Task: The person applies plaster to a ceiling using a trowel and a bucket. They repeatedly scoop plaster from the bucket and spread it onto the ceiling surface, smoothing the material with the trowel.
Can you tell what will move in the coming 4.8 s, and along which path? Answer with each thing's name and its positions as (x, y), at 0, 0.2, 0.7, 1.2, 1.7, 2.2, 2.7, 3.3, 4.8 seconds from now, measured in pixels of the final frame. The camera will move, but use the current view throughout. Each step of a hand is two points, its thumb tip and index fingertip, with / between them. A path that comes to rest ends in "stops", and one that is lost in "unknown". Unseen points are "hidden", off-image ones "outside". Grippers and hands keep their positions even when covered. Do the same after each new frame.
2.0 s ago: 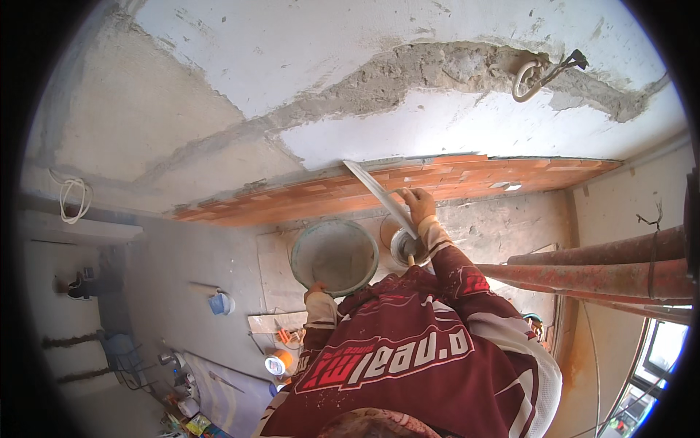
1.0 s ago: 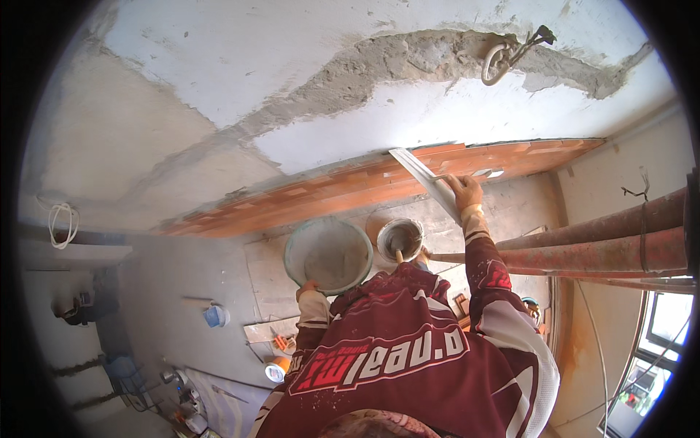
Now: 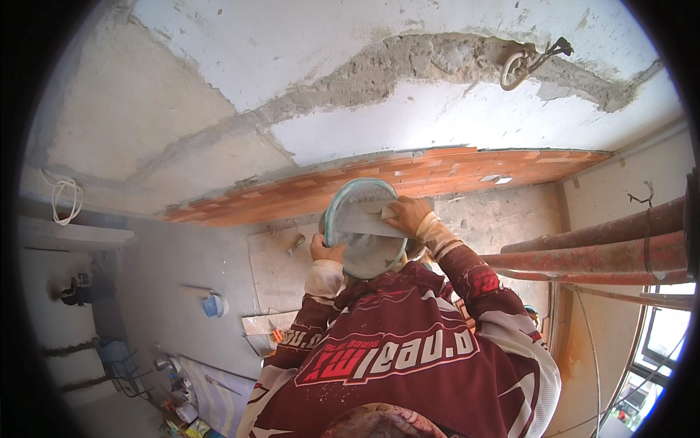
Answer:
rectangular plastering trowel: (381, 218) (384, 219) (418, 194) (432, 175) (438, 172) (401, 221) (398, 234) (425, 195) (444, 172)
green plaster bucket: (363, 228) (366, 226) (364, 222) (341, 242) (345, 240) (361, 225) (363, 220) (373, 209) (335, 244)
left hand: (340, 242)/(326, 243) (341, 241)/(329, 238) (342, 245)/(333, 245) (324, 265)/(319, 269) (326, 265)/(321, 268) (335, 243)/(324, 242) (338, 238)/(327, 237) (353, 231)/(341, 233) (320, 268)/(322, 273)
right hand: (388, 220)/(392, 206) (398, 221)/(400, 208) (436, 197)/(443, 188) (443, 161)/(450, 162) (451, 159)/(459, 162) (403, 220)/(408, 212) (405, 236)/(408, 227) (439, 194)/(445, 185) (459, 164)/(464, 167)

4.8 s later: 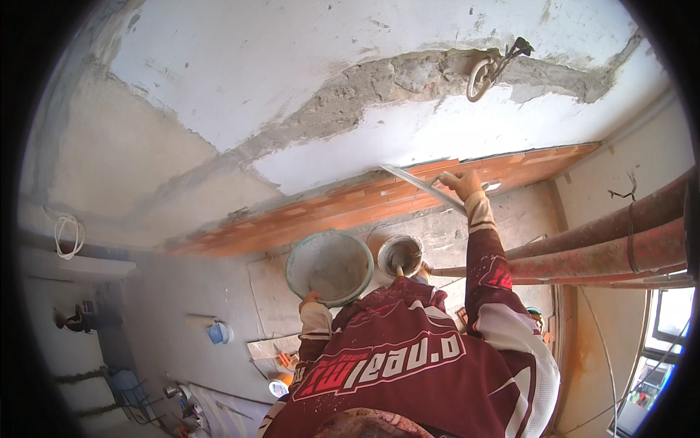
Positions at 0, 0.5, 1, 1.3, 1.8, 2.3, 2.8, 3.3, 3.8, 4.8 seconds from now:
rectangular plastering trowel: (427, 188) (384, 205) (420, 197) (414, 199) (389, 247) (372, 241) (377, 245) (414, 209) (425, 191) (439, 189)
green plaster bucket: (329, 267) (328, 267) (327, 271) (327, 268) (342, 258) (354, 250) (359, 244) (367, 232) (343, 252) (335, 263)
left hand: (316, 292)/(319, 296) (312, 293)/(316, 297) (314, 296)/(317, 300) (312, 295)/(316, 299) (322, 285)/(313, 287) (332, 270)/(321, 270) (336, 263)/(325, 262) (345, 257)/(341, 262) (324, 274)/(325, 277) (318, 286)/(321, 291)
right hand: (440, 179)/(447, 181) (400, 199)/(405, 196) (437, 192)/(442, 191) (431, 193)/(435, 191) (401, 233)/(405, 226) (377, 240)/(384, 230) (393, 243)/(397, 230) (430, 209)/(438, 201) (440, 183)/(446, 182) (455, 180)/(463, 183)

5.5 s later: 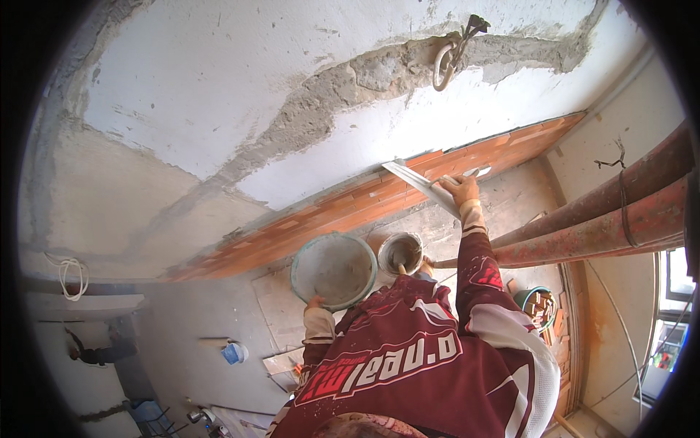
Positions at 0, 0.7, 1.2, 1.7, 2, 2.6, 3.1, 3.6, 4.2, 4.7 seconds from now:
rectangular plastering trowel: (425, 187) (385, 247) (369, 239) (388, 222) (402, 195) (408, 193) (405, 199) (412, 197) (394, 200) (432, 183)
green plaster bucket: (334, 270) (348, 257) (356, 250) (356, 243) (344, 256) (327, 279) (337, 268) (333, 273) (328, 278) (329, 279)
left hand: (320, 298)/(324, 302) (328, 282)/(318, 282) (334, 271)/(323, 272) (334, 270)/(334, 274) (326, 284)/(325, 288) (314, 304)/(317, 308) (321, 294)/(324, 298) (319, 299)/(322, 302) (316, 305)/(320, 310) (316, 305)/(320, 309)
right hand: (443, 181)/(450, 180) (392, 236)/(398, 226) (374, 237)/(379, 225) (405, 219)/(412, 207) (418, 187)/(425, 182) (424, 183)/(433, 178) (420, 192)/(429, 187) (426, 191)/(435, 188) (410, 195)/(418, 191) (450, 177)/(459, 177)

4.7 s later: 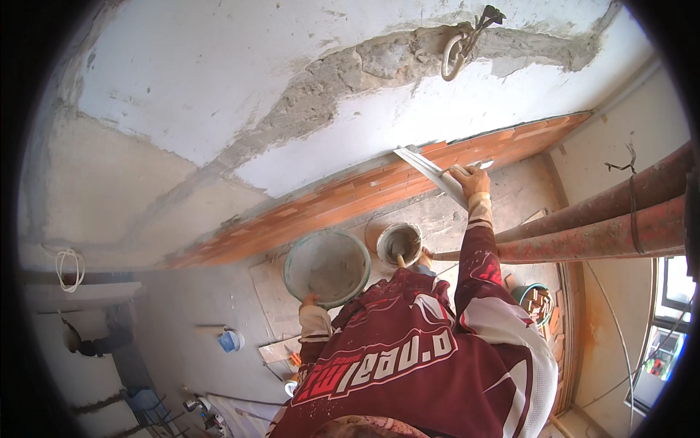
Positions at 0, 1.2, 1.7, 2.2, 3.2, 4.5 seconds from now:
rectangular plastering trowel: (435, 175) (446, 189) (446, 188) (451, 181) (385, 206) (253, 258)
green plaster bucket: (327, 268) (322, 269) (317, 269) (320, 270) (296, 280) (288, 302)
left hand: (314, 294)/(318, 298) (311, 293)/(315, 297) (308, 293)/(312, 296) (316, 298)/(314, 297) (293, 307)/(292, 307) (288, 327)/(293, 329)
right hand: (453, 170)/(462, 170) (454, 198)/(464, 192) (454, 195)/(463, 190) (457, 188)/(467, 182) (383, 219)/(398, 211) (266, 265)/(267, 248)

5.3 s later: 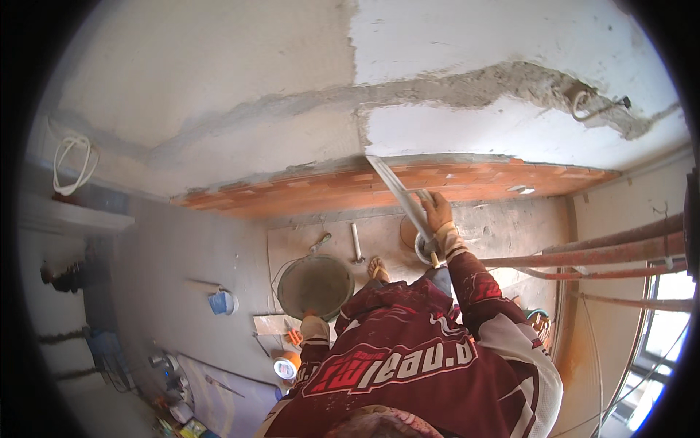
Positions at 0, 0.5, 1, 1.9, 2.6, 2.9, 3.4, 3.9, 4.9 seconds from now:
rectangular plastering trowel: (402, 197) (480, 189) (487, 191) (487, 311) (527, 346) (543, 348) (570, 327) (580, 297) (594, 230)
green plaster bucket: (315, 288) (314, 266) (332, 263) (467, 279) (527, 327) (543, 323) (573, 306) (589, 273) (577, 223)
left hand: (316, 312)/(315, 310) (306, 288)/(311, 289) (317, 284)/(321, 285) (451, 284)/(440, 266) (519, 318)/(516, 310) (535, 311)/(534, 304) (569, 291)/(570, 286) (582, 266)/(581, 262) (572, 238)/(569, 239)
right hand: (423, 200)/(426, 193) (500, 193)/(501, 193) (502, 202)/(506, 198) (497, 315)/(501, 306) (528, 353)/(532, 349) (541, 355)/(544, 354) (570, 326)/(569, 326) (585, 299)/(583, 298) (601, 228)/(597, 221)

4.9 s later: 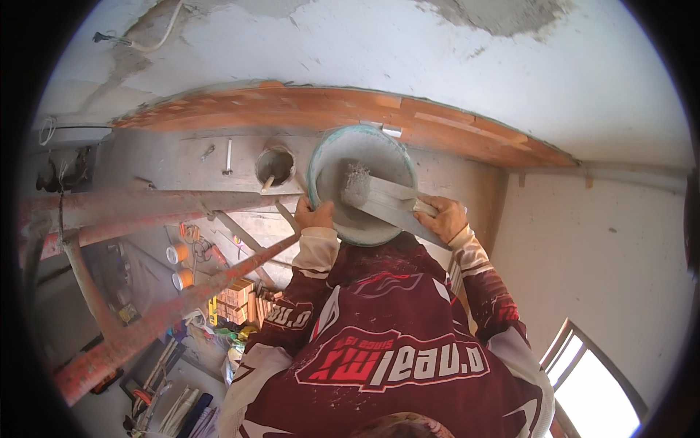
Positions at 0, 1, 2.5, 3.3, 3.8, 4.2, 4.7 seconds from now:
rectangular plastering trowel: (399, 209) (358, 122) (347, 111) (349, 110) (369, 116) (336, 115) (335, 113)
green plaster bucket: (361, 185) (321, 149) (321, 171) (322, 171) (324, 172) (323, 176) (322, 181)
left hand: (328, 203)/(321, 203) (308, 172)/(303, 180) (307, 201)/(311, 205) (307, 200)/(310, 204) (308, 201)/(312, 206) (307, 206)/(311, 208) (309, 211)/(313, 214)
right hand: (419, 213)/(424, 198) (377, 126)/(379, 114) (358, 101)/(363, 98) (366, 99)/(368, 100) (382, 107)/(384, 109) (348, 109)/(351, 104) (350, 107)/(353, 104)

